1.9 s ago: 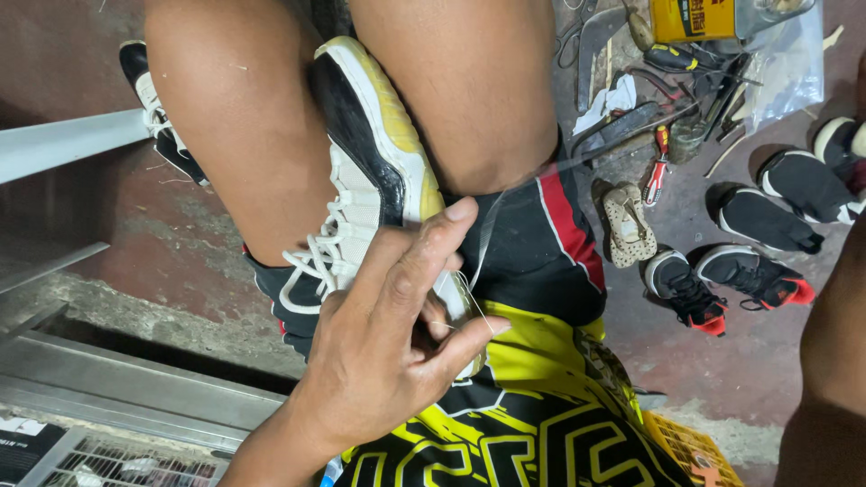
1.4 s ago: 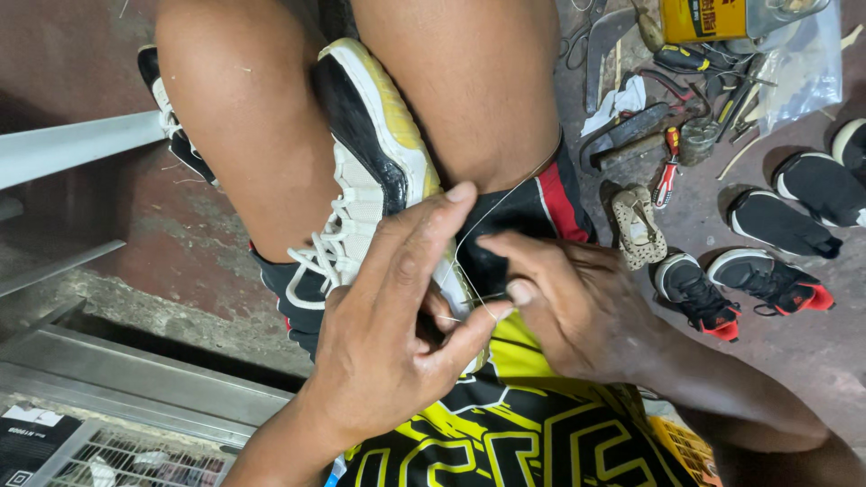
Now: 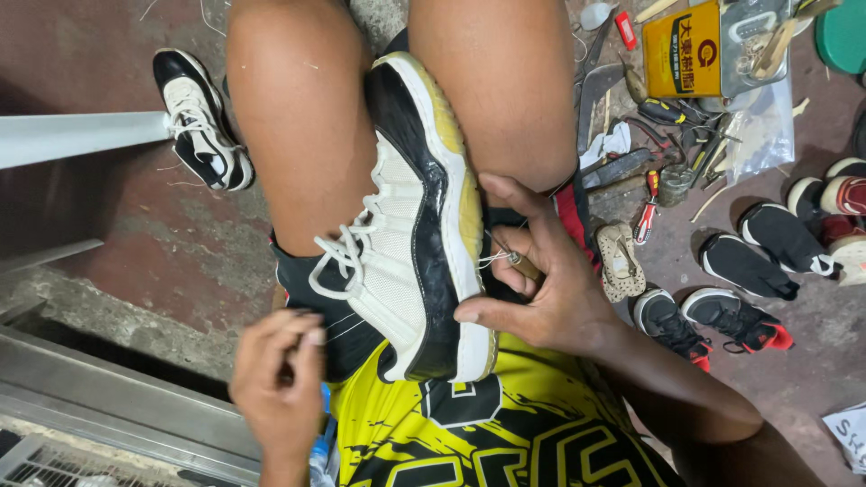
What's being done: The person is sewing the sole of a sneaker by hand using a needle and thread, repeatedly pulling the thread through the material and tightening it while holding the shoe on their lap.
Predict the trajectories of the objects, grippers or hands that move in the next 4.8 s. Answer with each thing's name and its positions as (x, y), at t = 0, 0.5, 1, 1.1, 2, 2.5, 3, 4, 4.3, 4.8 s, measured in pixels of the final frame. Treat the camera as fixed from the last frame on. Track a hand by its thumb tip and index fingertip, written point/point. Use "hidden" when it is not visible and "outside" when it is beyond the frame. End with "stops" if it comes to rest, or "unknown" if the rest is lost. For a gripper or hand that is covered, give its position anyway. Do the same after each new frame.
black and white sneaker: (419, 223) (420, 219) (415, 222) (422, 224) (426, 241) (419, 225) (412, 228) (420, 219) stops
wooden-handled stitching awl: (517, 260) (568, 266) (511, 249) (541, 256) (468, 309) (621, 192) (551, 283) (490, 254) (485, 257) (476, 260)
white sewing thread: (492, 257) (500, 248) (491, 263) (495, 264) (519, 220) (527, 232) (509, 230) (511, 223) (521, 221) (513, 217)
left hand: (315, 330)/(306, 317) (405, 321)/(405, 319) (378, 323)/(369, 344) (386, 328)/(365, 341) (407, 350)/(390, 373) (451, 354)/(409, 299) (436, 332)/(436, 309) (457, 327)/(441, 282) stops
right hand: (464, 314)/(492, 177) (522, 327)/(527, 181) (475, 306)/(496, 251) (500, 275)/(522, 263) (437, 270)/(455, 285) (639, 180)/(601, 188) (525, 277)/(503, 250) (541, 310)/(509, 253) (535, 287)/(499, 250) (499, 265)/(497, 259)

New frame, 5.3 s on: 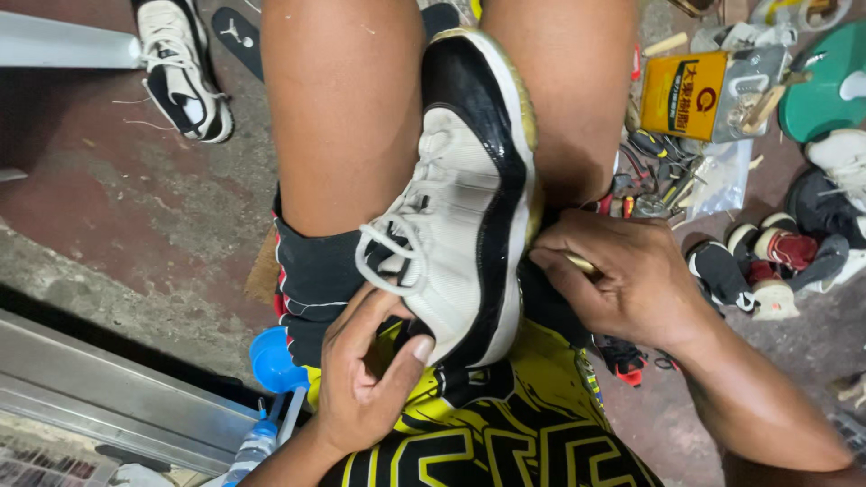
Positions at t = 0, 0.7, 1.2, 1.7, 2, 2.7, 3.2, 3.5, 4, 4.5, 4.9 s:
black and white sneaker: (467, 203) (473, 207) (473, 208) (471, 208) (458, 233) (436, 206) (435, 196) (439, 198) (441, 221) (452, 198) (479, 162)
wooden-handled stitching awl: (571, 260) (575, 263) (572, 268) (565, 264) (568, 280) hidden hidden hidden hidden (651, 251) (601, 264)
white sewing thread: hidden hidden hidden (387, 336) hidden hidden hidden hidden (556, 229) (552, 232) (569, 213)
left hand: (425, 339)/(418, 296) (402, 325)/(379, 302) (388, 309)/(346, 247) (319, 344)/(338, 359) (397, 304)/(401, 317) (416, 282)/(421, 256) (424, 284)/(416, 232) (420, 289)/(425, 274) (420, 302)/(425, 291) (305, 265)/(311, 251) (551, 254)/(550, 236)
right hand: (547, 259)/(544, 250) (545, 253)/(546, 251) (544, 258)/(542, 256) (537, 257)/(533, 252) (535, 273)/(532, 267) (522, 272)/(534, 263) (522, 260)/(536, 248) (525, 263)/(545, 256) (530, 268)/(615, 257) (580, 244)/(652, 252) (554, 288)/(612, 257)

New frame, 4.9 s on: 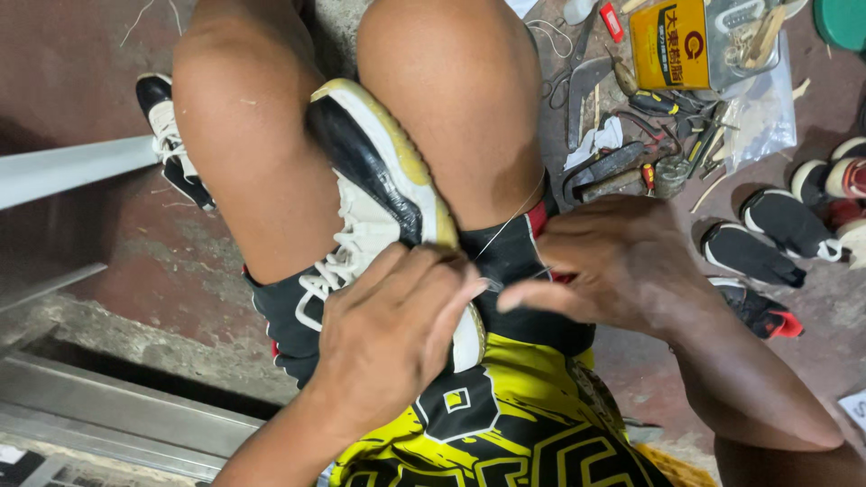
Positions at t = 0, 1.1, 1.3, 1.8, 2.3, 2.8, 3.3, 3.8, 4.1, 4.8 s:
black and white sneaker: (382, 216) (369, 213) (372, 213) (385, 235) (392, 224) (394, 224) (396, 227) (389, 226) (383, 228) (382, 238)
wooden-handled stitching awl: (548, 276) hidden hidden (533, 261) (483, 267) (487, 259) (514, 277) (502, 270) (527, 271) (449, 301)
white sewing thread: (495, 237) (480, 251) (464, 242) (478, 261) (475, 259) (482, 244) (483, 255) (477, 266) (469, 267) (471, 211)
left hand: (472, 286)/(465, 270) (495, 315)/(459, 193) (500, 305)/(462, 184) (337, 355)/(344, 340) (366, 340)/(354, 370) (284, 361)/(283, 362) (390, 329)/(387, 324) (378, 327)/(376, 333) (381, 331)/(375, 313) (391, 338)/(399, 327)
right hand: (504, 308)/(559, 267) (781, 143)/(773, 136) (600, 243)/(595, 223) (524, 287)/(506, 224) (427, 313)/(454, 200) (437, 301)/(459, 185) (475, 316)/(498, 184) (454, 302)/(469, 239) (483, 273)/(496, 275) (404, 273)/(429, 283)

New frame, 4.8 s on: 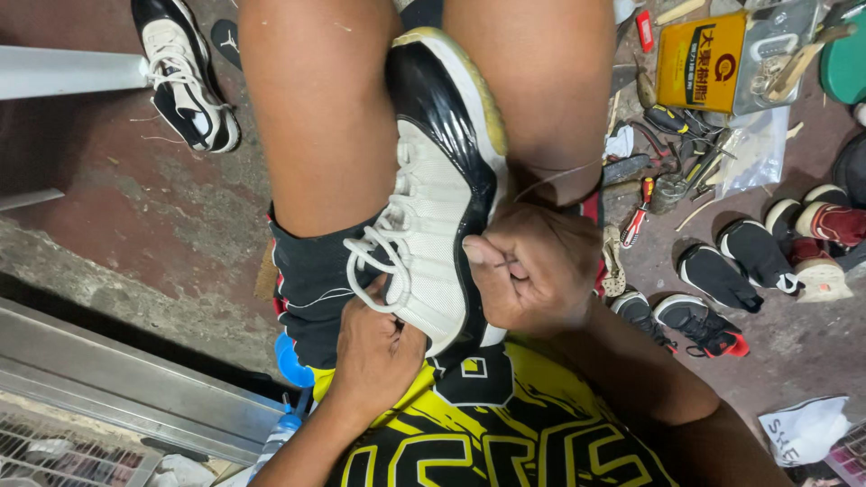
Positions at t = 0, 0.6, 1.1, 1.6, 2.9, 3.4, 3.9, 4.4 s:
black and white sneaker: (440, 196) (467, 200) (459, 200) (449, 185) (444, 189) (467, 200) (434, 221) (434, 212)
wooden-handled stitching awl: (514, 268) (627, 224) (575, 263) (586, 280) hidden (585, 255) hidden hidden
white sewing thread: (541, 183) (550, 237) (561, 215) (556, 209) (592, 190) (494, 256) (393, 325) (376, 334)
left hand: (423, 303)/(431, 294) (349, 303)/(326, 288) (364, 239)/(354, 216) (439, 326)/(428, 296) (468, 313)/(461, 303) (397, 300)/(403, 273) (407, 316)/(389, 277) (365, 352)/(351, 353)
right hand: (469, 233)/(496, 247) (621, 208)/(604, 220) (563, 253)/(543, 234) (556, 261)/(543, 234) (528, 244)/(540, 240) (531, 264)/(561, 221) (434, 268)/(458, 263) (433, 234)/(458, 237)

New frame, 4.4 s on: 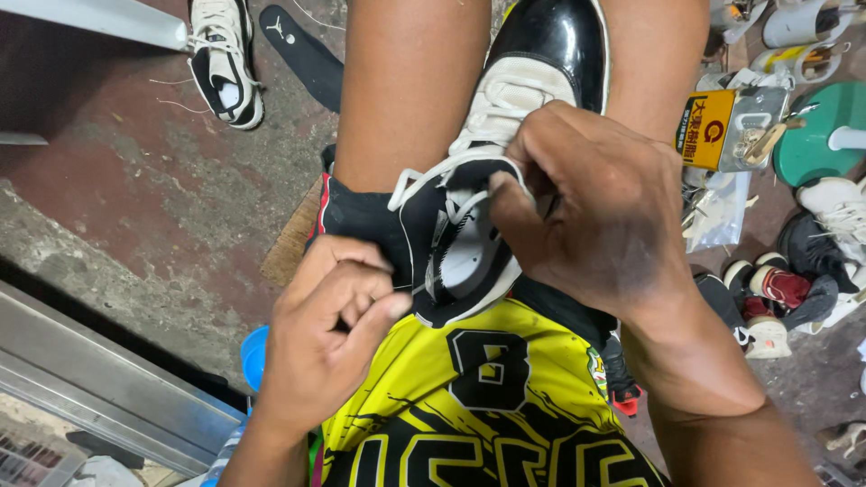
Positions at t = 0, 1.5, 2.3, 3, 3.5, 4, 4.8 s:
black and white sneaker: (511, 152) (465, 170) (470, 165) (480, 166) (540, 118) (543, 125) (563, 113)
wooden-handled stitching awl: hidden (591, 205) hidden hidden (666, 242) (614, 257) (631, 233)
white sewing thread: (413, 288) (549, 220) (605, 191) (597, 206) (607, 204) (574, 200) (601, 179)
left hand: (400, 304)/(384, 306) (428, 263)/(444, 251) (446, 266)/(461, 233) (422, 277)/(439, 269) (580, 236)/(599, 202) (521, 182)/(536, 134) (602, 253)/(639, 110)
right hand: (502, 178)/(536, 176) (601, 228)/(604, 203) (581, 230)/(610, 217) (631, 207)/(696, 222) (601, 230)/(668, 232) (589, 248)/(590, 233) (802, 150)/(804, 142)

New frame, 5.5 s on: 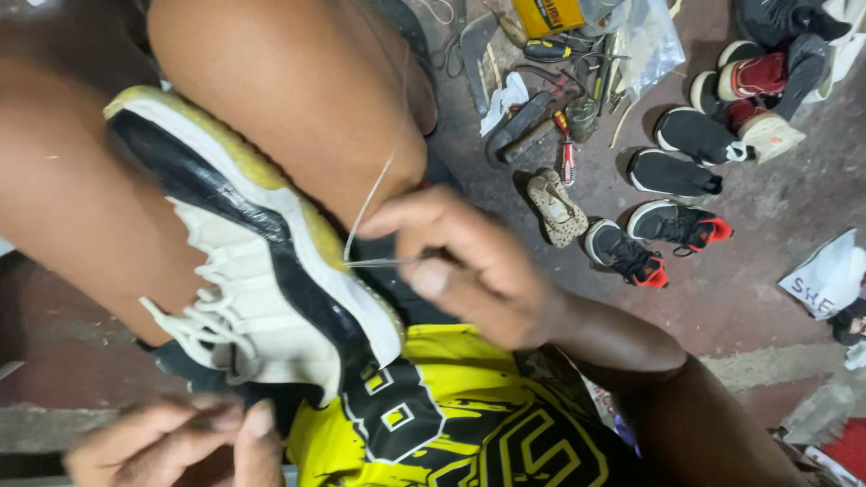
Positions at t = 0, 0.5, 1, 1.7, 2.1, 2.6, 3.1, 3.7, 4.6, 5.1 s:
black and white sneaker: (271, 264) (294, 250) (315, 239) (309, 239) (291, 248) (289, 260) (299, 237) (301, 236) (304, 233) (283, 242)
wooden-handled stitching awl: (413, 260) (398, 268) (421, 255) (413, 251) (409, 268) (402, 271) (401, 261) (406, 262) (451, 255) (352, 281)
white sewing thread: (363, 216) (382, 255) (397, 257) (388, 254) (397, 247) (417, 231) (390, 242) (395, 234) (396, 260) (371, 181)
left hand: (279, 389)/(230, 394) (315, 361)/(306, 372) (261, 397)/(263, 406) (233, 412)/(260, 405) (250, 397)/(260, 417) (239, 426)/(238, 448) (333, 345)/(328, 349) (323, 343)/(324, 350) (323, 343)/(314, 329) (320, 358)/(322, 340)
right hand: (418, 268)/(380, 229) (354, 325)/(347, 217) (372, 299)/(376, 199) (367, 295)/(361, 201) (362, 310)/(359, 211) (349, 312)/(345, 213) (357, 301)/(346, 202) (363, 309)/(356, 193) (402, 268)/(423, 268) (312, 273)/(331, 288)

